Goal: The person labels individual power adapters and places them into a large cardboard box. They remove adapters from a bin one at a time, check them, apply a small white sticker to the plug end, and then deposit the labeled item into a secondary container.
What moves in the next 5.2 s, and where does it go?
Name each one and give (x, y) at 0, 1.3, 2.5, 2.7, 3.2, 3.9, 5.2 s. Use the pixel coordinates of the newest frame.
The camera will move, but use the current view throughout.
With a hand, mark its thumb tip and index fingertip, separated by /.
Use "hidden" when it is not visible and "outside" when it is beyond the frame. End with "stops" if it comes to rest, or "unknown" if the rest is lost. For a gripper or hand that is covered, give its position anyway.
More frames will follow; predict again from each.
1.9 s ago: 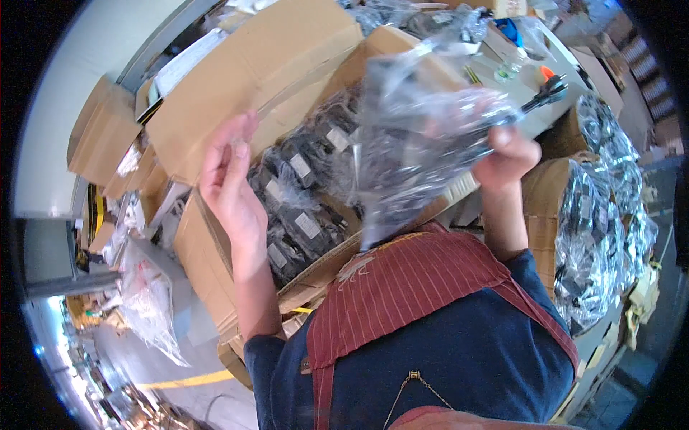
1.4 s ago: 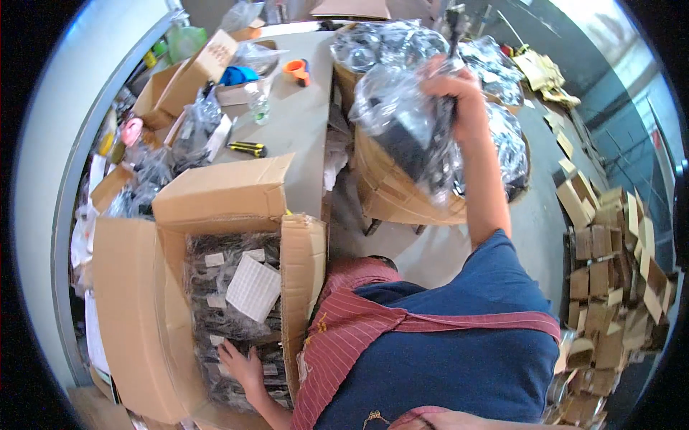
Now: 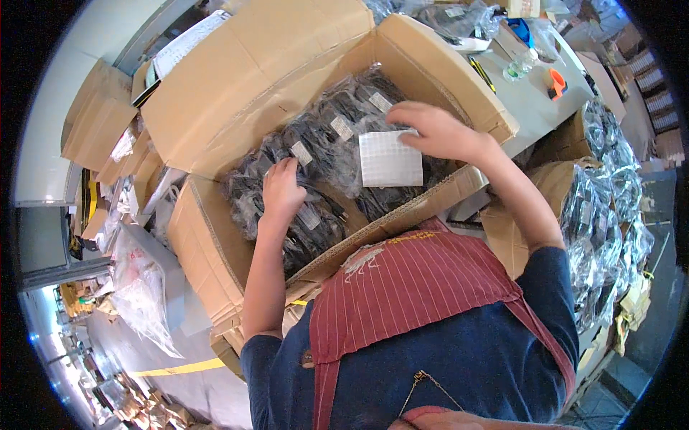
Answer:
bagged black power adapter: (301, 156) (301, 156) (270, 173) (305, 213) (343, 249) (339, 256) (343, 250)
white sticker sheet: (390, 159) (366, 167) (396, 156) stops
left hand: (291, 185)/(294, 160) (335, 160)/(333, 154) (224, 138)/(238, 130) (260, 147)/(270, 122) (294, 191)/(325, 142) (294, 209)/(323, 178) (327, 199)/(355, 150)
right hand: (409, 136)/(396, 122) (344, 150)/(342, 146) (368, 86)/(367, 87) (358, 90)/(356, 89) (328, 134)/(323, 122) (319, 146)/(317, 134) (362, 275)/(336, 220)

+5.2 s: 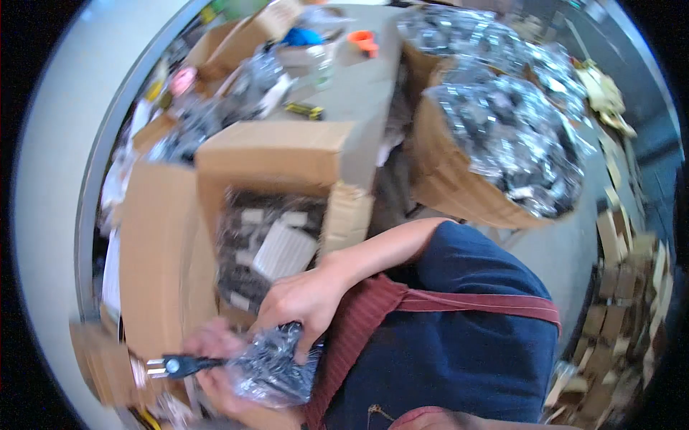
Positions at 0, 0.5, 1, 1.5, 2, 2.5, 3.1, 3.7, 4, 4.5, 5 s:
bagged black power adapter: (269, 365) (458, 78) (551, 165) hidden hidden hidden hidden hidden hidden hidden hidden
bagged black power adapter: (240, 287) (240, 287) (240, 287) (240, 287) (240, 287) (240, 287) (240, 287) (238, 286) (246, 293) (236, 292) (239, 301)
white sticker sheet: (284, 252) (284, 252) (284, 252) (284, 252) (295, 248) (277, 266) (277, 268) (277, 229) (276, 228) (275, 226) (274, 221)
left hand: (219, 358)/(210, 322) (227, 298)/(215, 282) (250, 282)/(241, 269) (253, 300)/(239, 290) (276, 274)/(265, 270) (261, 273)/(255, 267) (261, 274)/(254, 270) (265, 296)/(257, 279) (235, 307)/(229, 295) (278, 305)/(269, 284) (214, 293)/(218, 287)
right hand: (309, 363)/(263, 344) (466, 109)/(476, 67) (545, 177)/(560, 157) (418, 121)/(401, 99) (281, 253)/(264, 241) (249, 267)/(239, 266) (245, 264)/(242, 261) (228, 209)/(228, 207) (223, 204)/(223, 200) (220, 200)/(220, 197) (220, 198)/(221, 194)

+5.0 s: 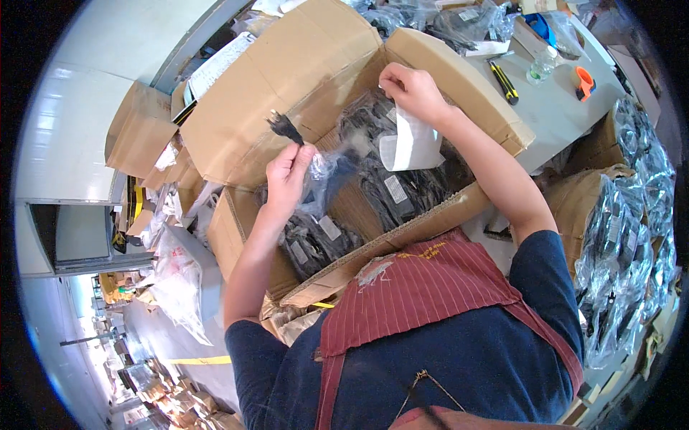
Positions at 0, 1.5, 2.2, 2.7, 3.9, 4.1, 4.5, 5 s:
bagged black power adapter: (323, 177) (363, 242) (356, 244) (335, 251) hidden hidden hidden hidden
white sticker sheet: (412, 143) (434, 164) (434, 164) (434, 164) (434, 164) (434, 164) (377, 149) (358, 169)
left hand: (310, 153)/(316, 152) (348, 187)/(359, 158) (322, 193)/(337, 162) (286, 224)/(311, 154) (405, 166)/(386, 131) (424, 167)/(404, 142) (368, 151)/(355, 119) (350, 158)/(337, 132)
right hand: (383, 84)/(385, 82) (350, 158)/(340, 145) (385, 180)/(359, 177) (369, 280)/(337, 233) (497, 97)/(483, 64) (433, 121)/(414, 94) (394, 138)/(375, 111) (361, 148)/(358, 141)

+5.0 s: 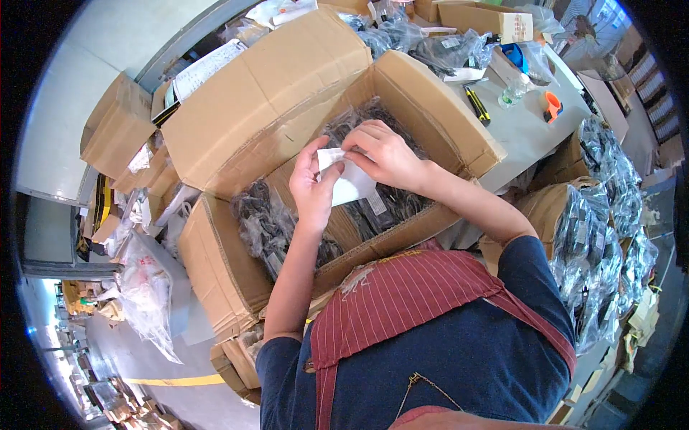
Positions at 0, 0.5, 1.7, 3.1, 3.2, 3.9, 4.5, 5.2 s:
bagged black power adapter: (342, 127) (342, 127) (343, 143) (318, 169) (324, 202) (371, 248) (371, 250) (363, 248)
white sticker sheet: (347, 177) (346, 175) (397, 139) (397, 135) (411, 175) stops
left hand: (339, 166)/(328, 140) (341, 167)/(328, 142) (331, 175)/(345, 142) (291, 118)/(305, 128) (285, 126)/(304, 130) (336, 172)/(349, 160) (338, 174)/(345, 153) (322, 170)/(336, 145)
right hand: (352, 157)/(351, 149) (354, 157)/(353, 152) (411, 93)/(411, 91) (417, 92)/(418, 89) (409, 99)/(409, 95) (366, 141)/(377, 128) (366, 145)/(374, 132) (387, 235)/(351, 195)

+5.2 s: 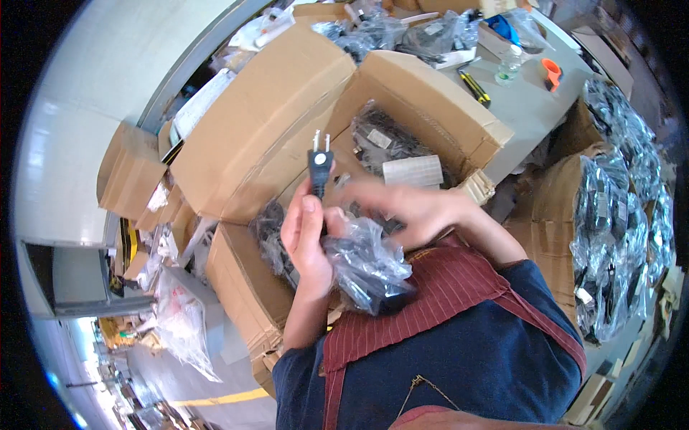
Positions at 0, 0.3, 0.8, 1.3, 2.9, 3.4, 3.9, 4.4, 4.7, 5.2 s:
bagged black power adapter: (366, 263) (375, 273) (633, 137) hidden hidden hidden hidden hidden hidden hidden
bagged black power adapter: (382, 215) (382, 215) (382, 215) (382, 215) (382, 215) (382, 215) (382, 215) (385, 212) (384, 213) (338, 204)
white sticker sheet: (412, 172) (412, 172) (412, 172) (413, 183) (381, 197) (388, 195) (408, 144) (400, 160) stops
left hand: (309, 198)/(323, 168) (324, 193)/(338, 146) (323, 163)/(319, 141) (385, 176)/(370, 168) (381, 190)/(381, 175) (383, 190)/(382, 176) (340, 172)/(327, 170) (368, 184)/(349, 172) (367, 178)/(367, 176) (304, 179)/(319, 167)
right hand: (390, 247)/(346, 214) (374, 247)/(367, 222) (643, 173)/(658, 153) (587, 165)/(593, 143) (392, 178)/(389, 169) (394, 171)/(394, 168) (429, 132)/(429, 128) (439, 131)/(440, 126) (432, 134)/(433, 129) (400, 149)/(400, 140)

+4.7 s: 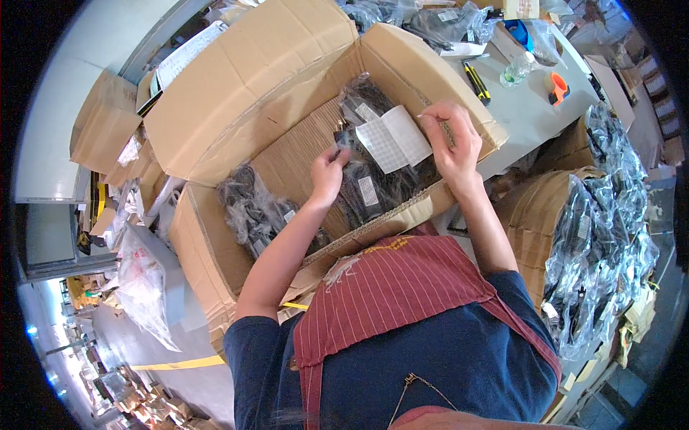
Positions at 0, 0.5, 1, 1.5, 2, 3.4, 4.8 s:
bagged black power adapter: (365, 191) (331, 180) (340, 174) (341, 201) (343, 209) (563, 189) hidden
left hand: (350, 151)/(351, 149) (287, 142)/(305, 132) (340, 158)/(327, 166) (348, 172)/(343, 149) (356, 177)/(349, 161) (425, 195)/(436, 147) (398, 185)/(392, 171)
right hand: (431, 119)/(433, 115) (399, 127)/(402, 117) (383, 123)/(386, 112) (357, 150)/(359, 138) (357, 152)/(350, 140) (520, 170)/(535, 155) (397, 135)/(384, 106)

